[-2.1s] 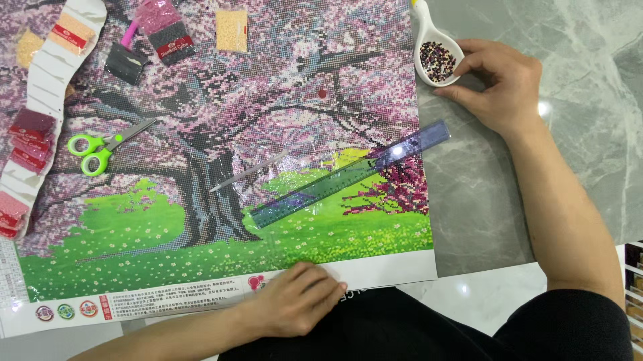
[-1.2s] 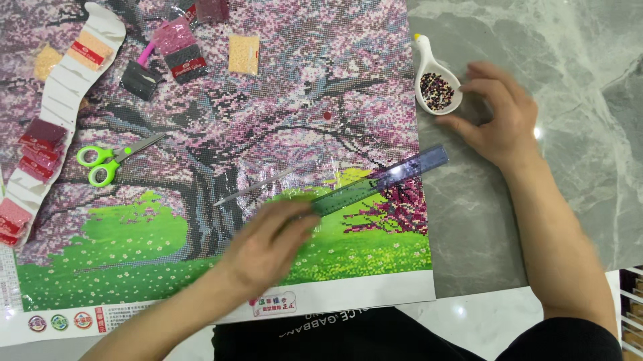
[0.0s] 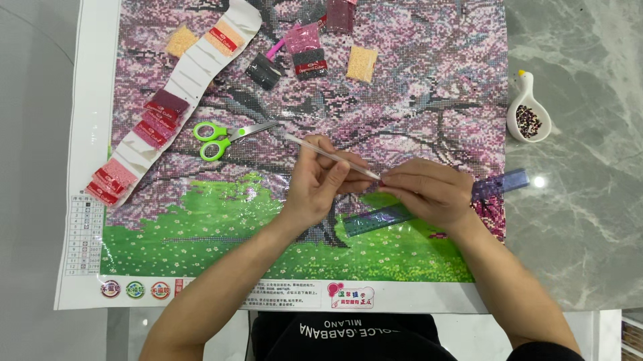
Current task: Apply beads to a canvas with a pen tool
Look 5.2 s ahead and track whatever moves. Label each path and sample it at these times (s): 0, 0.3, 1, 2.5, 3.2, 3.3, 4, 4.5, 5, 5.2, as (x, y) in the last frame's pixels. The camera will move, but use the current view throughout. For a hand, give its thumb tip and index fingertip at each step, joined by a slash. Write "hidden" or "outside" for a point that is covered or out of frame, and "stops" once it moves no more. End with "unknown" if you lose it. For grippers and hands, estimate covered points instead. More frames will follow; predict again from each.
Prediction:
translucent white pen tool: (330, 155) (331, 157) (330, 174) (330, 156) (382, 222) (395, 223) (421, 207) (424, 202) (425, 224) (422, 232)
white duck-shaped bead dish: (527, 117) (527, 117) (527, 117) (530, 117) (424, 204) (430, 212) (435, 225) (425, 212) (441, 232) (440, 231)
small red wax ball: (383, 182) (379, 195) hidden (385, 161) stops
left hand: (348, 165)/(335, 156) (350, 171)/(341, 162) (337, 189)/(337, 169) (344, 168)/(341, 159) (404, 201)/(417, 197) (406, 198)/(425, 195) (419, 204)/(424, 204) (426, 209)/(435, 209) (435, 202)/(435, 209) (436, 207)/(430, 211)
right hand: (379, 190)/(384, 180) (379, 201)/(381, 193) (392, 231)/(400, 223) (495, 132)/(559, 92) (399, 222)/(410, 180) (407, 221)/(413, 189) (409, 236)/(411, 207) (411, 223)/(409, 196) (413, 221)/(412, 211) (418, 231)/(414, 206)

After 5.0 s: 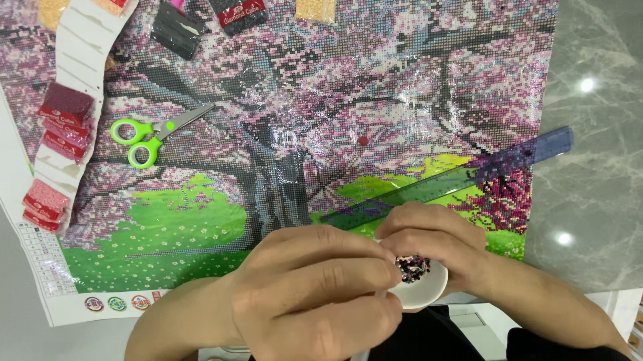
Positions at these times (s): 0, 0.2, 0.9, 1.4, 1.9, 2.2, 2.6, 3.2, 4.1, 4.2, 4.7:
translucent white pen tool: (361, 356) (362, 354) (369, 348) (374, 343) (375, 341) (349, 334) (352, 337) (373, 339) (302, 252) (236, 267) (292, 292)
white duck-shaped bead dish: (418, 279) (417, 277) (419, 274) (418, 272) (418, 272) (415, 273) (415, 274) (417, 272) (399, 245) (425, 203) (463, 261)
left hand: (382, 310)/(386, 308) (391, 299)/(382, 303) (385, 300)/(397, 299) (387, 293)/(393, 290) (387, 292)/(393, 289) (371, 298)/(395, 286) (371, 299)/(392, 281) (386, 294)/(396, 285) (365, 292)/(343, 260) (313, 314)/(281, 278) (379, 297)/(343, 287)
right hand: (380, 265)/(383, 241) (388, 277)/(386, 234) (386, 261)/(381, 236) (384, 252)/(380, 230) (384, 251)/(379, 230) (383, 265)/(379, 232) (379, 262)/(379, 233) (380, 255)/(379, 232) (368, 278)/(380, 209) (386, 235)/(415, 157) (397, 274)/(436, 200)

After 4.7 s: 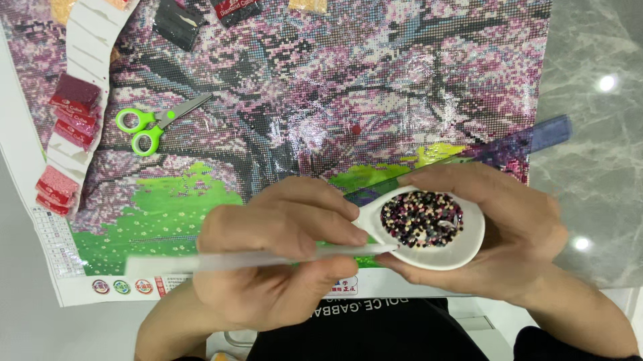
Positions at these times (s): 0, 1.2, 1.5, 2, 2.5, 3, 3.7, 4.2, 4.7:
translucent white pen tool: (263, 258) (252, 340) (367, 305) outside outside outside outside (302, 340) (342, 359)
white duck-shaped bead dish: (423, 228) (427, 247) (424, 259) (423, 263) (424, 266) (425, 266) (426, 268) stops
left hand: (347, 266)/(314, 256) (347, 314)/(316, 318) (363, 330)/(375, 308) (377, 316)/(388, 302) (381, 316)/(385, 305) (386, 316)/(389, 306) (377, 319)/(382, 304) (393, 306)/(366, 290) (390, 322)/(397, 294)
right hand: (379, 255)/(417, 182) (379, 270)/(422, 200) (380, 282)/(422, 214) (391, 292)/(421, 221) (392, 295)/(422, 224) (396, 298)/(422, 224) (396, 299)/(422, 225) (391, 299)/(419, 231) (396, 300)/(421, 231)

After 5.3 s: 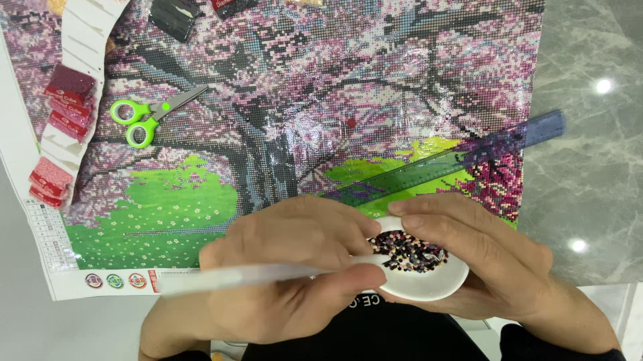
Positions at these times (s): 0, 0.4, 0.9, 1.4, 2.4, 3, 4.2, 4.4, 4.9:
translucent white pen tool: (273, 272) (310, 326) (325, 338) (340, 337) (290, 261) (263, 190) (438, 143) (455, 123) (448, 89)
white duck-shaped bead dish: (415, 259) (417, 258) (419, 260) (421, 260) (415, 259) (436, 234) hidden hidden hidden
left hand: (375, 274)/(348, 262) (395, 283)/(368, 265) (388, 299)/(388, 276) (421, 283)/(389, 271) (395, 256)/(370, 275) (314, 227)/(291, 182) (468, 165)/(453, 149) (485, 147)/(469, 133) (487, 116)/(468, 99)
right hand: (381, 287)/(413, 218) (389, 291)/(410, 218) (390, 293)/(411, 219) (392, 292)/(410, 220) (382, 285)/(406, 216) (391, 258)/(434, 187) unknown

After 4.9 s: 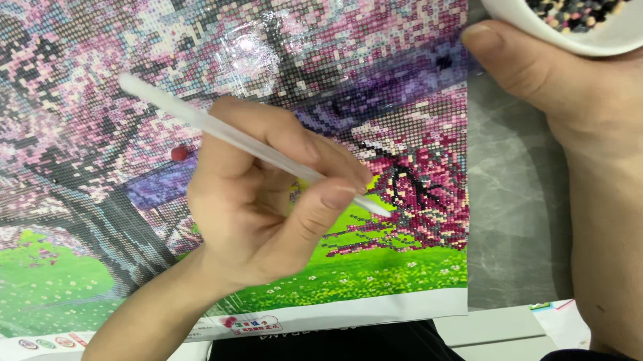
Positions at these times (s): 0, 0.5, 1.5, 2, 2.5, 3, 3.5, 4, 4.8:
translucent white pen tool: (256, 146) (249, 166) (343, 131) (358, 149) (385, 206) (355, 180) (369, 192) (376, 194) (399, 212)
white duck-shaped bead dish: hidden (560, 21) (552, 21) (551, 22) (552, 21) (549, 21) (547, 21) stops
left hand: (341, 184)/(307, 153) (346, 187)/(326, 171) (415, 140)/(394, 121) (421, 143)/(399, 126) (403, 148)/(419, 142) (428, 166)/(410, 143) (440, 165)/(416, 144) (440, 158)/(422, 136) (405, 144)/(429, 148)

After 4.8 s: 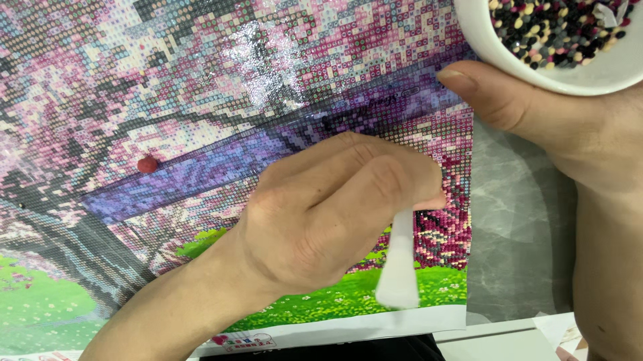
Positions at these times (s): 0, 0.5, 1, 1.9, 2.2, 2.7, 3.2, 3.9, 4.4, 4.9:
translucent white pen tool: (400, 257) (340, 250) (451, 193) hidden hidden hidden (387, 244) (432, 237) (406, 200) (384, 255)
white duck-shaped bead dish: (555, 36) (557, 27) (557, 24) (461, 279) (457, 277) (459, 269) (635, 2) (583, 19) (585, 15) (584, 13)
left hand: (407, 185)/(432, 182) (450, 209)/(434, 181) (424, 151)/(470, 156) unknown
right hand: (444, 64)/outside (446, 59)/outside (446, 52)/outside (444, 299)/(461, 204) (456, 281)/(452, 201) (436, 314)/(453, 198) (481, 57)/outside (455, 50)/outside (457, 60)/outside (452, 59)/outside

